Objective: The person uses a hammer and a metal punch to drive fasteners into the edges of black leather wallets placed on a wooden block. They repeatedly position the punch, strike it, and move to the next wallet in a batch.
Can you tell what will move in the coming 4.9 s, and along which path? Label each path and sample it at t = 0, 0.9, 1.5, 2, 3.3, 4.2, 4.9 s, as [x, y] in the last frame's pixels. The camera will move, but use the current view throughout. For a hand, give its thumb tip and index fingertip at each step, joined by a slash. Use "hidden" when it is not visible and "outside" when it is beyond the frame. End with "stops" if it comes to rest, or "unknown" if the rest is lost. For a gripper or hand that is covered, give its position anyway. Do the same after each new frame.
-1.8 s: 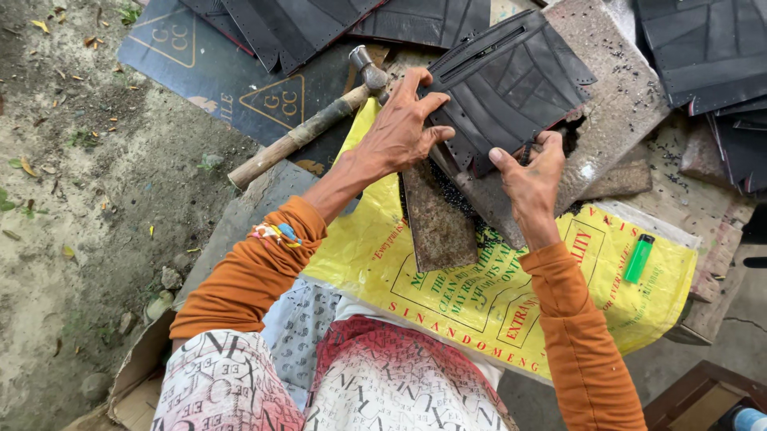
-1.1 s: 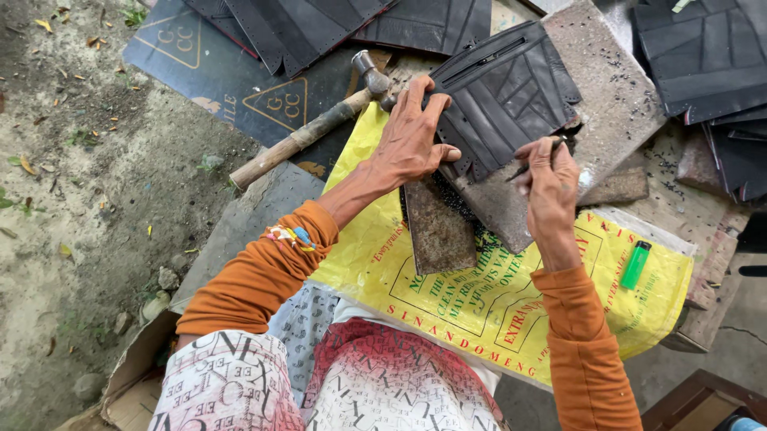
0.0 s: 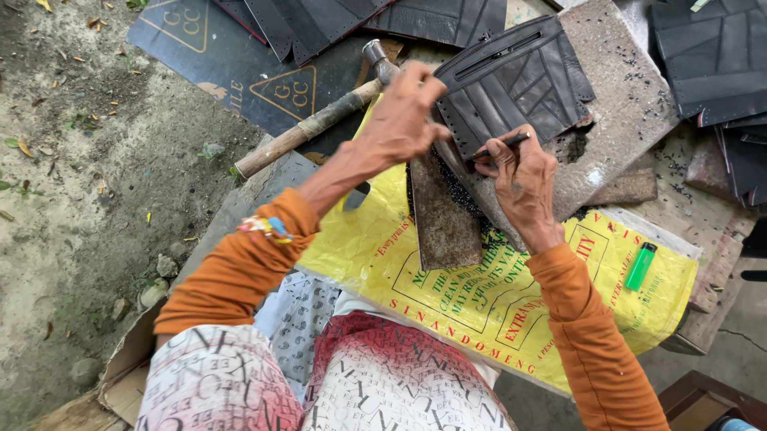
ball-peen hammer with wooden handle: [328, 116] [438, 84] [459, 130] [441, 129] [324, 121] stops
black leather wallet: [508, 90] [508, 90] [508, 90] [508, 90] [530, 158] [521, 144] [519, 139]
thin dark metal punch: [497, 146] [487, 146] [488, 146] [484, 147] [559, 164] [530, 128] [480, 113]
left hand: [447, 134]/[437, 93] [448, 110]/[425, 107] [486, 141]/[454, 136] [461, 140]/[432, 134] [467, 100]/[474, 98] [440, 128]/[465, 111] [375, 116]/[360, 79]
right hand: [491, 137]/[495, 148] [472, 142]/[478, 148] [474, 143]/[478, 150] [474, 143]/[479, 152] [574, 150]/[558, 161] [545, 116]/[535, 123] [474, 107]/[474, 113]

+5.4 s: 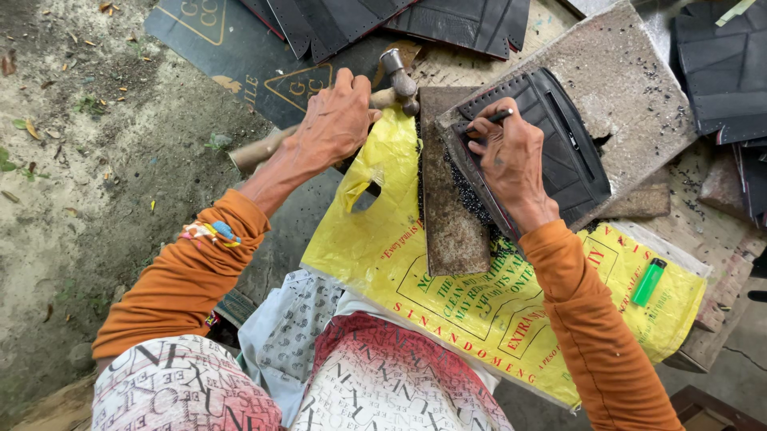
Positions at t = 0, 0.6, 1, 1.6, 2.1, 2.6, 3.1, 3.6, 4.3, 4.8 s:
ball-peen hammer with wooden handle: [336, 117] [456, 91] [441, 110] [403, 115] [403, 132] [380, 102] [394, 108] [452, 100] [418, 108] [490, 53]
thin dark metal punch: [489, 121] [483, 117] [475, 123] [493, 120] [511, 137] [497, 130] [496, 129] [488, 126] [499, 129] [491, 130]
left hand: [380, 118]/[357, 104] [479, 105]/[465, 83] [479, 109]/[444, 103] [431, 125]/[402, 124] [435, 142]/[407, 137] [415, 106]/[382, 118] [434, 112]/[394, 114] [492, 114]/[460, 98] [453, 124]/[412, 116] [513, 75]/[493, 59]
right hand: [482, 118]/[481, 121] [472, 116]/[474, 123] [476, 117]/[474, 126] [479, 116]/[487, 126] [508, 128]/[505, 131] [498, 127]/[494, 136] [488, 129]/[488, 133] [475, 123]/[482, 131] [490, 125]/[495, 131] [476, 129]/[483, 138]

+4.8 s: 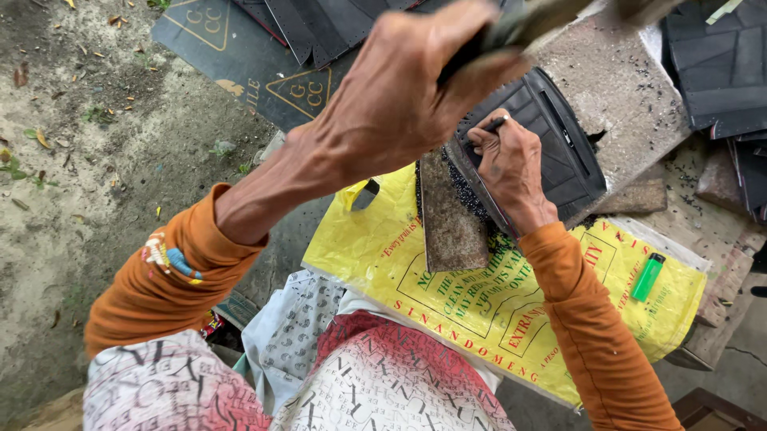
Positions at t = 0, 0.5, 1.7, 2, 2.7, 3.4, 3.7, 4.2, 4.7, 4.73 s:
ball-peen hammer with wooden handle: [479, 46] [421, 119] [497, 51] [438, 112] [417, 106] [460, 98] [456, 117] [524, 19] [417, 125] [411, 126]
thin dark metal punch: [489, 127] [502, 132] [496, 133] [495, 136] [503, 140] [500, 141] [497, 142] [498, 140] [527, 145] [524, 146]
left hand: [503, 66]/[484, 52] [445, 133]/[413, 124] [527, 83]/[499, 66] [475, 127]/[440, 123] [448, 120]/[412, 112] [487, 122]/[463, 103] [480, 132]/[451, 117] [535, 61]/[524, 46] [441, 140]/[411, 133] [437, 141]/[407, 134]
right hand: [474, 126]/[481, 134] [493, 123]/[495, 128] [482, 130]/[490, 141] [485, 129]/[486, 131] [502, 136]/[504, 145] [488, 137]/[491, 144] [488, 138]/[492, 146] [488, 135]/[487, 147] [533, 132]/[523, 142] [529, 129]/[520, 138]

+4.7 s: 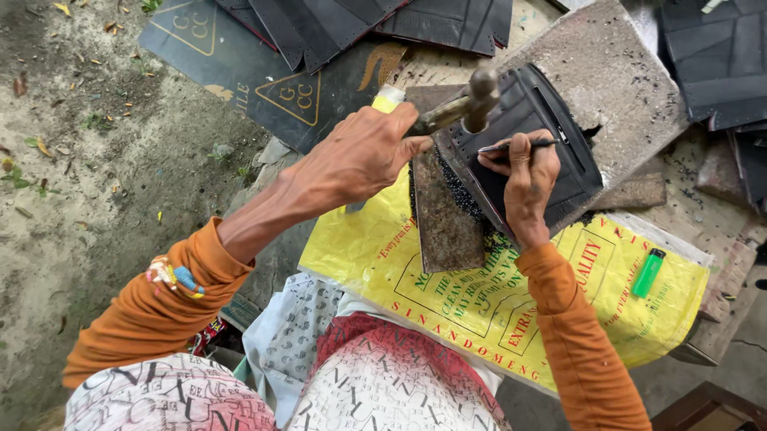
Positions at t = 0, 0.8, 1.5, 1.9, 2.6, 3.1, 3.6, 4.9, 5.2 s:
ball-peen hammer with wooden handle: [405, 129] [389, 124] [447, 115] [485, 86] [437, 122] [420, 109] [451, 120] [476, 96] [473, 95]
thin dark metal punch: [518, 146] [494, 140] [487, 132] [484, 135] [482, 137] [490, 138] stops
left hand: [430, 143]/[401, 137] [413, 130]/[390, 132] [476, 125]/[448, 117] [497, 104]/[468, 89] [459, 127]/[429, 119] [448, 126]/[416, 115] [487, 131]/[451, 117] [497, 117]/[476, 100] [498, 116]/[460, 107]
right hand: [522, 129]/[514, 138] [490, 130]/[489, 145] [481, 124]/[482, 137] [474, 127]/[480, 137] [474, 132]/[476, 138] [487, 131]/[487, 140] [476, 133]/[476, 142] [480, 138]/[485, 148] [476, 140]/[482, 149]

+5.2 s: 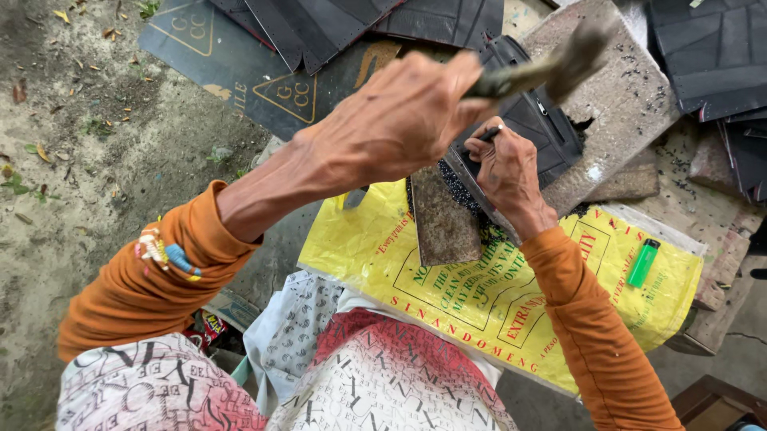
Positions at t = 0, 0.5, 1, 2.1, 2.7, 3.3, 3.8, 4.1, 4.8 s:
ball-peen hammer with wooden handle: [467, 87] [421, 120] [399, 139] [515, 42] [441, 123] [450, 125] [509, 29] [470, 116] [455, 117]
thin dark metal punch: [485, 135] [490, 138] [507, 152] [492, 144] [503, 152] stops
left hand: [493, 109]/[455, 101] [445, 138]/[417, 128] [421, 148]/[402, 138] [527, 87]/[501, 71] [461, 140]/[429, 124] [469, 145]/[439, 126] [512, 65]/[510, 53] [500, 137]/[479, 118] [472, 136]/[437, 124]
right hand: [473, 134]/[479, 143] [479, 138]/[486, 142] [504, 144]/[499, 155] [483, 142]/[483, 152] [499, 147]/[500, 156] [488, 149]/[488, 160] [490, 148]/[491, 159] [484, 146]/[489, 156] [497, 146]/[498, 157]

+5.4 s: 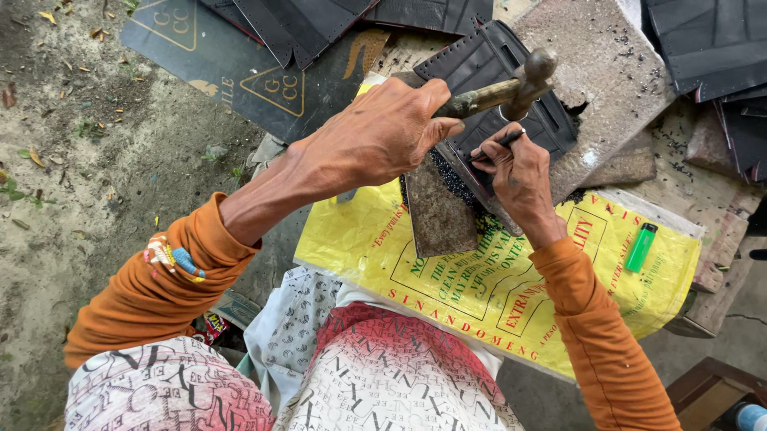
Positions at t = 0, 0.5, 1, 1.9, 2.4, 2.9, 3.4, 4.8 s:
ball-peen hammer with wooden handle: [439, 110] [448, 110] [446, 140] [470, 120] [537, 12] [380, 137] [349, 142] [377, 66]
black leather wallet: [497, 108] [497, 108] [497, 108] [497, 108] [497, 108] [500, 103] [493, 75] [493, 66]
thin dark metal punch: [497, 144] [495, 143] [491, 158] [499, 144] [494, 145] [553, 150] [534, 149] [574, 139]
left hand: [461, 129]/[425, 116] [475, 125]/[440, 110] [472, 153]/[436, 142] [486, 143]/[455, 128] [526, 91]/[496, 71] [394, 148]/[373, 145] [368, 149]/[351, 146] [426, 77]/[394, 51]
right hand: [490, 140]/[490, 151] [481, 140]/[483, 152] [482, 149]/[477, 151] [489, 146]/[487, 150] [486, 145]/[487, 156] [565, 134]/[549, 141] [533, 139]/[529, 142] [520, 135]/[566, 124]

